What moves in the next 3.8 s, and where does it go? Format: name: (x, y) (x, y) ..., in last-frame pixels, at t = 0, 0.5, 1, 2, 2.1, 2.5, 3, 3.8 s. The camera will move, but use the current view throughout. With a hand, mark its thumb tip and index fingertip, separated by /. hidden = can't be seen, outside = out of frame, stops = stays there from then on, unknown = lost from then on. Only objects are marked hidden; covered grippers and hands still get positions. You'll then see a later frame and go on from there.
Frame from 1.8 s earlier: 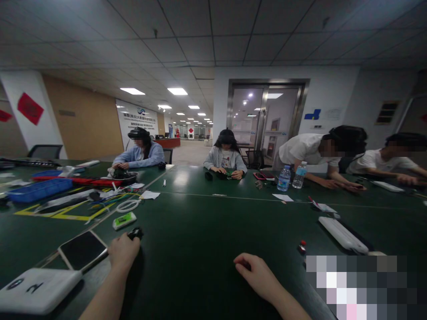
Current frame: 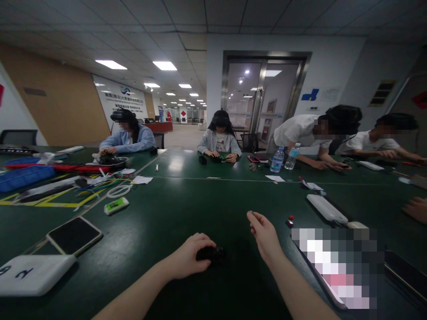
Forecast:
small black device: (212, 253) (212, 253) (212, 253) (209, 252) (209, 252) (209, 253) (209, 254) (175, 221)
left hand: (208, 265)/(218, 250) (208, 265)/(219, 247) (208, 265)/(218, 247) (210, 265)/(218, 250) (210, 265)/(218, 250) (209, 265)/(217, 250) (209, 265)/(214, 255) (170, 230)/(181, 224)
right hand: (247, 215)/(246, 214) (247, 216)/(245, 215) (247, 217)/(246, 216) (218, 257)/(216, 251) (218, 262)/(215, 254) (217, 264)/(214, 257) (217, 265)/(213, 257) (227, 239)/(224, 240)

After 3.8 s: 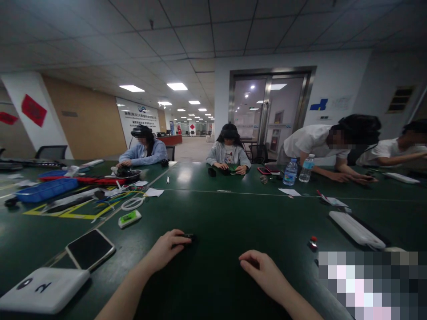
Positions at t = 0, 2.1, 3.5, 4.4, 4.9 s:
small black device: (186, 237) (138, 231) (141, 229) (142, 228) (211, 252)
left hand: (182, 247)/(192, 241) (142, 231)/(133, 231) (143, 231)/(135, 233) (143, 230)/(136, 232) (208, 261)/(212, 246)

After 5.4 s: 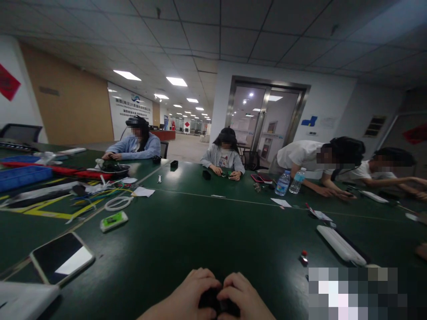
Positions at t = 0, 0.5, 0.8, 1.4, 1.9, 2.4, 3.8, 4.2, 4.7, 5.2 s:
small black device: (215, 300) (217, 296) (217, 297) (218, 297) (217, 297) (215, 296) (216, 297) (210, 281) (142, 233) (127, 230)
tiny dark chip: hidden (262, 251) (265, 252) (240, 267) (226, 292) (223, 294) (223, 292) hidden hidden hidden
left hand: outside/(224, 301) (212, 317)/(223, 293) (212, 317)/(223, 291) (214, 316)/(224, 291) (215, 319)/(224, 292) (217, 316)/(225, 290) (214, 314)/(224, 291) (202, 299)/(220, 293) (142, 238)/(149, 229) (125, 233)/(126, 228)
right hand: outside/(216, 305) (263, 250)/(262, 248) (266, 248)/(262, 250) (242, 265)/(238, 267) (225, 300)/(224, 296) (225, 306)/(220, 298) (225, 310)/(221, 305) (230, 295)/(225, 285) (240, 269)/(236, 272) (241, 270)/(237, 273)

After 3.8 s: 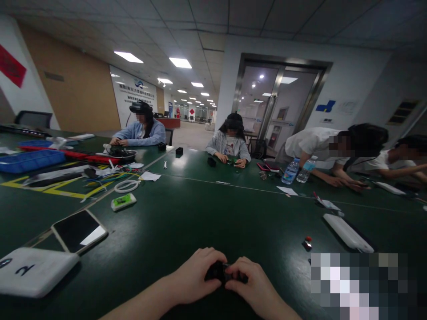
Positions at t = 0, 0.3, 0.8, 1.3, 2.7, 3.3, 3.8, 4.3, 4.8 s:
small black device: (220, 272) (214, 258) (150, 213) (136, 210) (137, 212) (136, 214) (171, 234) (223, 264) (222, 272)
tiny dark chip: (226, 268) hidden hidden hidden hidden hidden hidden hidden (240, 248)
left hand: (217, 286)/(228, 268) (207, 273)/(223, 269) (150, 218)/(156, 210) (134, 213)/(135, 208) (136, 213)/(132, 207) (136, 214)/(131, 212) unknown
right hand: (228, 284)/(224, 279) (233, 271)/(228, 263) (243, 250)/(239, 252) (244, 250)/(240, 253) (248, 251)/(243, 252) (247, 252)/(243, 251) (248, 252)/(242, 250) (238, 265)/(231, 260) (240, 255)/(238, 250)

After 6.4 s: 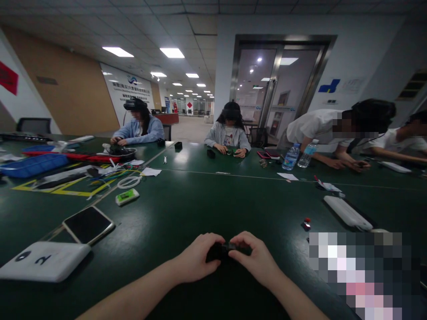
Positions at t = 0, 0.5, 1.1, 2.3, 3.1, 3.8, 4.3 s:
tiny dark chip: (231, 246) (227, 253) (227, 253) (227, 254) (227, 255) (227, 255) hidden
left hand: (217, 265)/(225, 247) (218, 265)/(227, 249) (218, 264)/(227, 250) (218, 265)/(225, 251) (218, 265)/(225, 251) (218, 265)/(225, 252) (219, 266)/(229, 258)
right hand: (231, 252)/(230, 246) (227, 262)/(225, 256) stops

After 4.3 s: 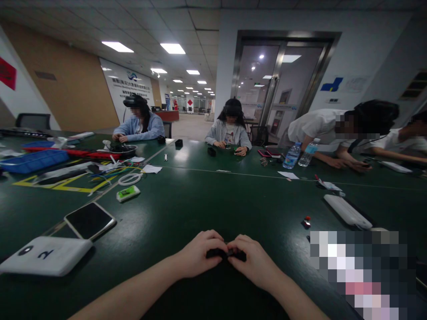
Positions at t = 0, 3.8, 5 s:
right hand: (230, 259)/(225, 255) (244, 236)/(241, 233) (230, 273)/(226, 258)

